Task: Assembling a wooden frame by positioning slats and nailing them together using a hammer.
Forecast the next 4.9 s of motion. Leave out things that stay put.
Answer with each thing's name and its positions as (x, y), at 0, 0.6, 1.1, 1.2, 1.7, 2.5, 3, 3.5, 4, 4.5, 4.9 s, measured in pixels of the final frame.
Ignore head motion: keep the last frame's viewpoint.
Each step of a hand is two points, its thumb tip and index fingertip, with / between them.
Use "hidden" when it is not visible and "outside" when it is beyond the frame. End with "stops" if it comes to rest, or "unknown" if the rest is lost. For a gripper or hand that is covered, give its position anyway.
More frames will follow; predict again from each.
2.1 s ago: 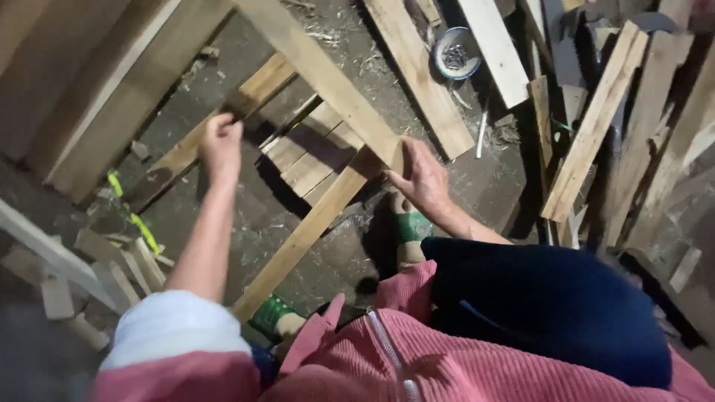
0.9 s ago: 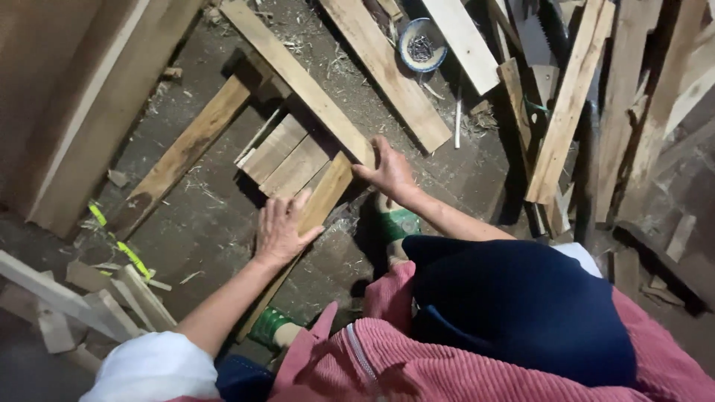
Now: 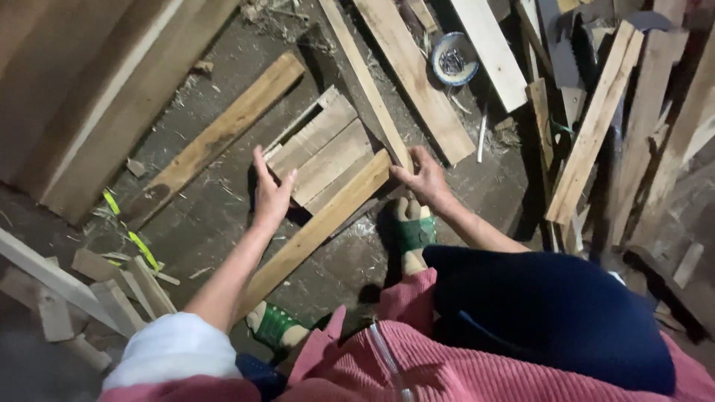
flat pale wooden slat: (364, 80) (390, 63) (330, 78) (325, 82) (327, 90) (328, 92) (327, 89) (324, 88) (316, 88) (306, 89) (306, 84)
yellowish wooden slat: (315, 231) (315, 231) (315, 231) (315, 231) (315, 231) (349, 224) (347, 221) (339, 228) (325, 232) (308, 240) (306, 236)
dark-stained wooden slat: (212, 140) (207, 138) (163, 122) (167, 110) (179, 109) stops
small slatted wooden crate: (321, 151) (348, 138) stops
left hand: (294, 168)/(259, 143) (235, 144)/(210, 110) (194, 115)/(184, 77) (186, 110)/(175, 70) (295, 120)/(287, 112) (382, 196)/(381, 157) (382, 201)/(380, 154) (370, 204)/(376, 160) (361, 207)/(365, 166) (353, 206)/(356, 165) (384, 171)/(376, 135)
right hand: (389, 170)/(403, 155) (414, 157)/(432, 128) (388, 158)/(408, 126) (390, 161)/(404, 126) (382, 160)/(396, 121) (414, 149)/(423, 140) (413, 150)/(426, 136) (402, 153)/(410, 137) (398, 156)/(404, 144) (386, 156)/(394, 146) (388, 155)/(396, 144)

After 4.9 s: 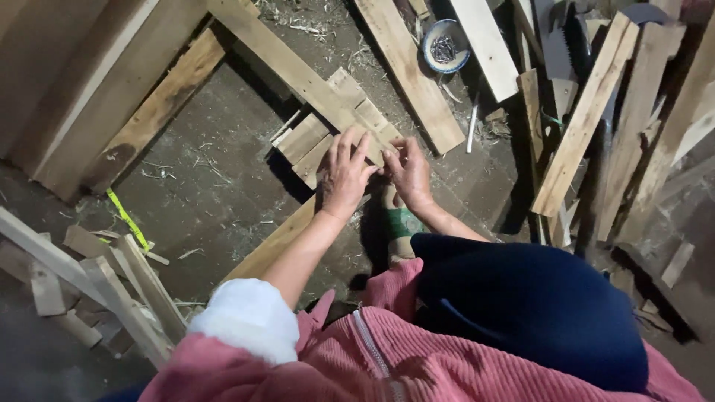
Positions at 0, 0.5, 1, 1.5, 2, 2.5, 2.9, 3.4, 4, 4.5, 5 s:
yellowish wooden slat: (285, 237) (290, 232) (296, 228) (297, 224) (304, 224) (300, 224) (292, 228) (288, 233) (290, 234) (306, 224) (311, 221)
split pale wooden plank: (585, 114) (585, 114) (585, 114) (585, 114) (585, 114) (585, 114) (585, 114) (585, 114) (585, 114) (585, 114) (595, 96)
small metal nail: hidden hidden hidden hidden hidden (439, 81) (412, 114) (380, 150) (366, 151) (376, 153) (380, 152)
left hand: (377, 169)/(369, 133) (385, 169)/(370, 133) (385, 171)/(369, 136) (387, 171)/(369, 138) (385, 169)/(372, 136) (383, 170)/(370, 137) (388, 174)/(366, 138) (374, 167)/(367, 137) (370, 164)/(367, 151) (382, 153)/(375, 155) (384, 153)/(379, 154)
right hand: (382, 154)/(390, 143) (381, 155)/(390, 143) (380, 156)/(388, 143) (469, 95)/(468, 89) (466, 37)/(462, 46) (440, 80)/(443, 76) (416, 111)/(415, 113) (381, 150)/(386, 145) (370, 153)/(379, 149) (488, 113)/(498, 95) (550, 144)/(595, 116)

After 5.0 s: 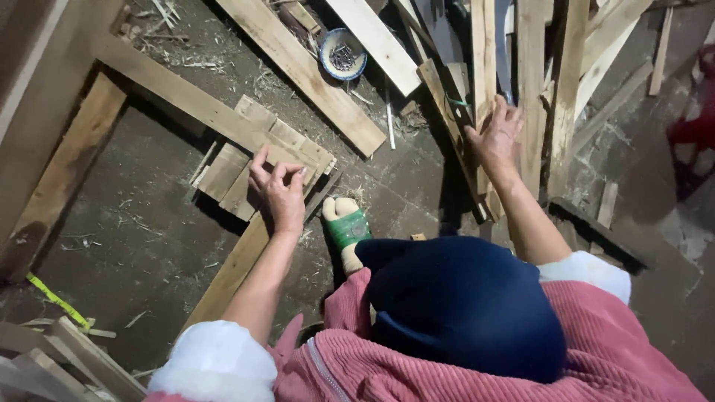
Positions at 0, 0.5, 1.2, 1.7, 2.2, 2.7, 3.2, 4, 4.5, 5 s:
flat pale wooden slat: (203, 106) (203, 106) (194, 111) (193, 113) (200, 119) (195, 122) (202, 125) (196, 115) (211, 118) (209, 118)
yellowish wooden slat: (244, 255) (245, 254) (227, 267) (224, 269) (222, 270) (216, 273) (219, 275) (218, 274) (230, 264) (250, 243)
claw hammer: (464, 33) (464, 33) (468, 41) (486, 20) (349, 149) (313, 182) (313, 181) (315, 177) (341, 176) (343, 180)
split pale wooden plank: (485, 78) (529, 79) (502, 115) stops
small metal nail: (303, 170) (302, 171) (297, 176) (294, 176) (291, 175) (282, 175) (287, 176) (287, 173) (293, 173) (293, 173)
left hand: (307, 169)/(302, 172) (304, 174)/(300, 176) (298, 178)/(295, 182) (298, 178)/(292, 182) (294, 172)/(289, 175) (289, 171)/(284, 176) (290, 172)/(287, 176) (292, 174)/(286, 175) (294, 188)/(282, 154) (290, 186)/(287, 149)
right hand: (466, 127)/(495, 95) (520, 81)/(515, 86) (482, 53)/(493, 49) (490, 61)/(492, 43) (364, 189)/(367, 170) (341, 210)/(340, 188) (343, 205)/(338, 184) (347, 205)/(340, 179) (353, 208)/(353, 183) (352, 210)/(355, 189)

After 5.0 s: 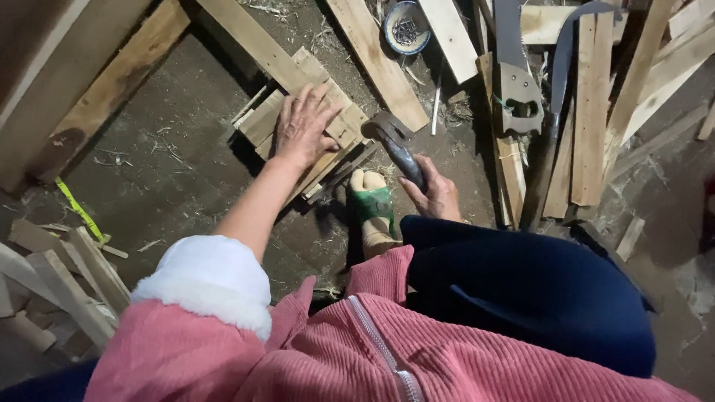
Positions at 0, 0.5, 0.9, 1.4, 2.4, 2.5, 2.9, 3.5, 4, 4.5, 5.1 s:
claw hammer: (399, 147) (407, 146) (391, 147) (398, 142) (374, 142) (374, 141) (382, 136) (386, 131) (385, 139) (390, 138) (382, 145)
left hand: (334, 146)/(341, 108) (335, 151)/(345, 114) (342, 152)/(355, 113) (342, 147)/(356, 115) (355, 148)/(346, 91) (350, 150)/(347, 94) (348, 149)/(350, 98) stops
right hand: (398, 181)/(406, 160) (405, 182)/(415, 163) (392, 181)/(400, 160) (397, 177)/(405, 157) (384, 177)/(390, 153) (383, 178)/(390, 153) (386, 172)/(394, 148) (399, 172)/(408, 143) (399, 176)/(406, 145) (402, 177)/(415, 158) (398, 174)/(406, 144)

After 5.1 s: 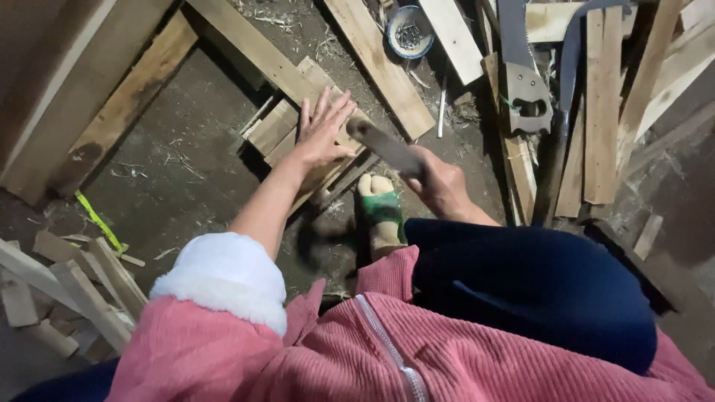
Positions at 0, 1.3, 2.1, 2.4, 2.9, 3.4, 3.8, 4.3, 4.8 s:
yellowish wooden slat: (290, 203) (289, 204) (283, 213) (281, 213) (282, 212) (272, 215) stops
claw hammer: (385, 147) (395, 134) (480, 182) stops
left hand: (356, 153)/(352, 104) (352, 156)/(351, 101) (349, 162)/(362, 107) (348, 159)/(356, 119) (346, 155)/(359, 109) (322, 127)/(293, 98) (326, 128)/(289, 94) (352, 145)/(338, 132) (352, 154)/(339, 134)
right hand: (403, 175)/(410, 146) (407, 175)/(413, 148) (469, 208)/(480, 202) (478, 212)/(492, 209) (373, 132)/(369, 119) (361, 132)/(358, 123) (365, 137)/(362, 126) (359, 137)/(363, 123) (420, 39)/(421, 48)

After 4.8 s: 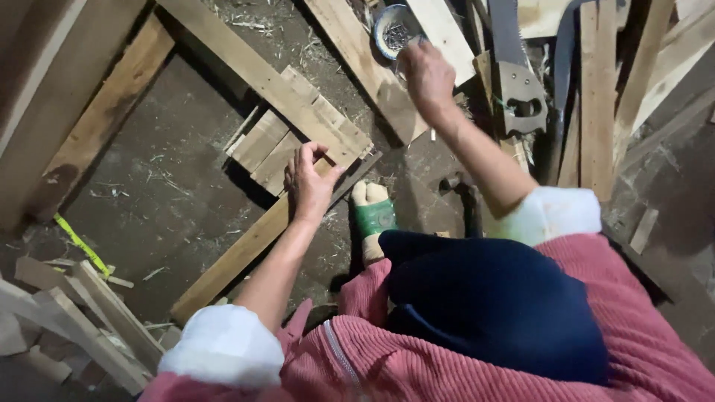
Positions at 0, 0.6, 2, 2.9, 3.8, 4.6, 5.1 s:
flat pale wooden slat: (259, 76) (261, 75) (262, 75) (277, 99) (275, 99) (271, 96) (269, 89)
yellowish wooden slat: (257, 238) (257, 239) (256, 238) (247, 246) (245, 245) (251, 240) (249, 240)
claw hammer: (469, 201) (469, 201) (469, 201) (469, 201) (469, 201) (471, 191) (462, 180)
small metal nail: hidden hidden hidden (343, 146) (317, 152) (334, 148) (330, 148)
left hand: (340, 170)/(325, 152) (350, 172)/(326, 150) (350, 172)/(326, 150) (342, 168)/(323, 152) (322, 157)/(323, 150) (334, 150)/(327, 155) (332, 149)/(324, 153)
right hand: (405, 53)/(407, 62) (402, 44)/(402, 32) (404, 34)/(396, 26) (345, 141)/(340, 136) (328, 147)/(326, 140) (460, 208)/(481, 196) (454, 212)/(468, 201)

